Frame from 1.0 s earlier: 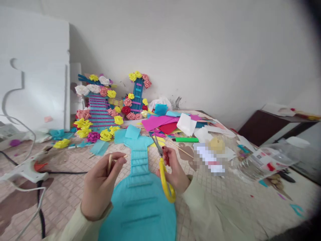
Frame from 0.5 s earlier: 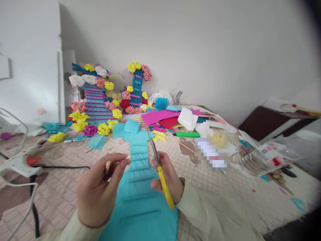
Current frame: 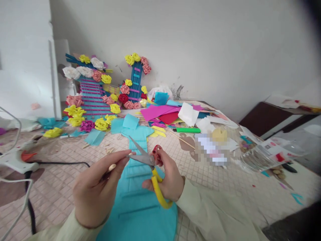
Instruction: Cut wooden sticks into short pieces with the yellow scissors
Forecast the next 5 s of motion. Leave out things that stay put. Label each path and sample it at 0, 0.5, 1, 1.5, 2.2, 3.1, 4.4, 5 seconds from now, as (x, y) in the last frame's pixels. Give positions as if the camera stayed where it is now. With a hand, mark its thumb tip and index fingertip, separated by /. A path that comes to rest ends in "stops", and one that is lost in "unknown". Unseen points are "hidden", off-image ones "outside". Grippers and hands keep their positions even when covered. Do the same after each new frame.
yellow and red handled scissors: (152, 167) (151, 169) (152, 168) (154, 166) (153, 167) (154, 169) (164, 153) (154, 169)
long wooden stick: (114, 165) (117, 166) (120, 171) (117, 169) (117, 166) (121, 174) (77, 168) (125, 166)
left hand: (123, 160)/(127, 152) (125, 163)/(131, 157) (127, 162)/(132, 161) (127, 161)/(129, 158) (129, 161)/(128, 157) (129, 163)/(129, 165) (112, 153)/(109, 154) (130, 166)/(138, 159)
right hand: (139, 184)/(153, 163) (138, 184)/(152, 163) (139, 180)/(153, 161) (142, 175)/(159, 168) (141, 179)/(159, 166) (143, 179)/(157, 167) (153, 155)/(165, 158) (143, 179)/(155, 165)

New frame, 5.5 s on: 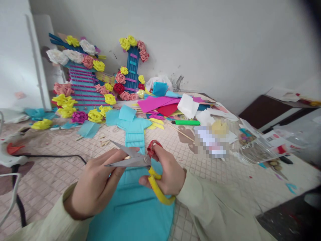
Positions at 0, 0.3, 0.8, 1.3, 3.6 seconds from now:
yellow and red handled scissors: (149, 165) (150, 165) (151, 164) (181, 142) (183, 145)
long wooden stick: (125, 159) (126, 158) (117, 146) (110, 137) (127, 155)
left hand: (124, 162)/(138, 155) (123, 163)/(139, 151) (121, 162)/(129, 162) (113, 141)/(116, 134) unknown
right hand: (138, 176)/(152, 161) (139, 175)/(153, 161) (138, 178)/(157, 165) (178, 146)/(180, 141) (148, 153)/(147, 153)

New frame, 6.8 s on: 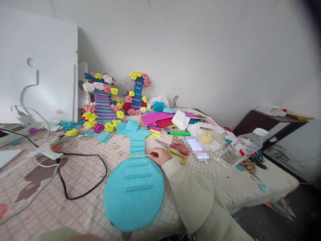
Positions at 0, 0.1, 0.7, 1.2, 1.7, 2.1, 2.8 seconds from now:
long wooden stick: (134, 157) (134, 157) (134, 157) (138, 155) (140, 153) (118, 169) (122, 158)
right hand: (150, 157)/(148, 157) (150, 157)/(148, 157) (149, 157)/(147, 157) (149, 154)/(147, 155) (150, 151)/(149, 151) (173, 152)/(173, 147) (170, 151)/(173, 147)

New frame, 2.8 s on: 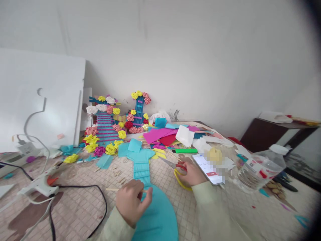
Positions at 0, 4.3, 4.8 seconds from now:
long wooden stick: (125, 191) (123, 153) (126, 157)
left hand: (149, 186)/(140, 200) (141, 146)/(142, 151) (144, 149)/(142, 157)

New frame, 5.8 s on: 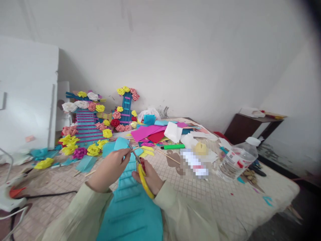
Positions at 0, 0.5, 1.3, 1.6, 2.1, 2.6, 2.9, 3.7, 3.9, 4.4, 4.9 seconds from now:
long wooden stick: (111, 162) (93, 171) (64, 219) (69, 213) (71, 206) (108, 162) (109, 164) (109, 163) (110, 164) (111, 164) (108, 165)
left hand: (131, 154)/(130, 161) (117, 156)/(116, 163) (100, 188)/(103, 187) (101, 186)/(103, 186) (101, 180)/(103, 180) (129, 147)/(129, 146) (132, 150)/(131, 150) (132, 151)/(131, 153) stops

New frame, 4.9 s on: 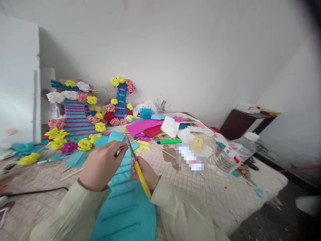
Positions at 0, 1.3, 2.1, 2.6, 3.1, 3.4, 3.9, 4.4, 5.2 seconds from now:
yellow and red handled scissors: (136, 164) (138, 166) (140, 172) (141, 174) (143, 172) (144, 171) (141, 170) (138, 170) (136, 170)
long wooden stick: (97, 161) (97, 157) (101, 172) (103, 169) (106, 178) (103, 171) (100, 164) (89, 169) (93, 170)
left hand: (126, 147)/(126, 148) (128, 149)/(129, 148) (137, 160)/(130, 154) (140, 171)/(133, 158) (139, 178)/(134, 164) (134, 165)/(134, 150) (122, 157)/(125, 154) (122, 155)/(125, 154) (122, 156)/(125, 157)
right hand: (128, 176)/(133, 167) (130, 173)/(135, 168) (127, 175)/(133, 159) (120, 192)/(137, 151) (129, 176)/(135, 163) (128, 175)/(135, 163) (127, 179)/(130, 164) (126, 179)/(128, 166) (126, 180)/(126, 170)

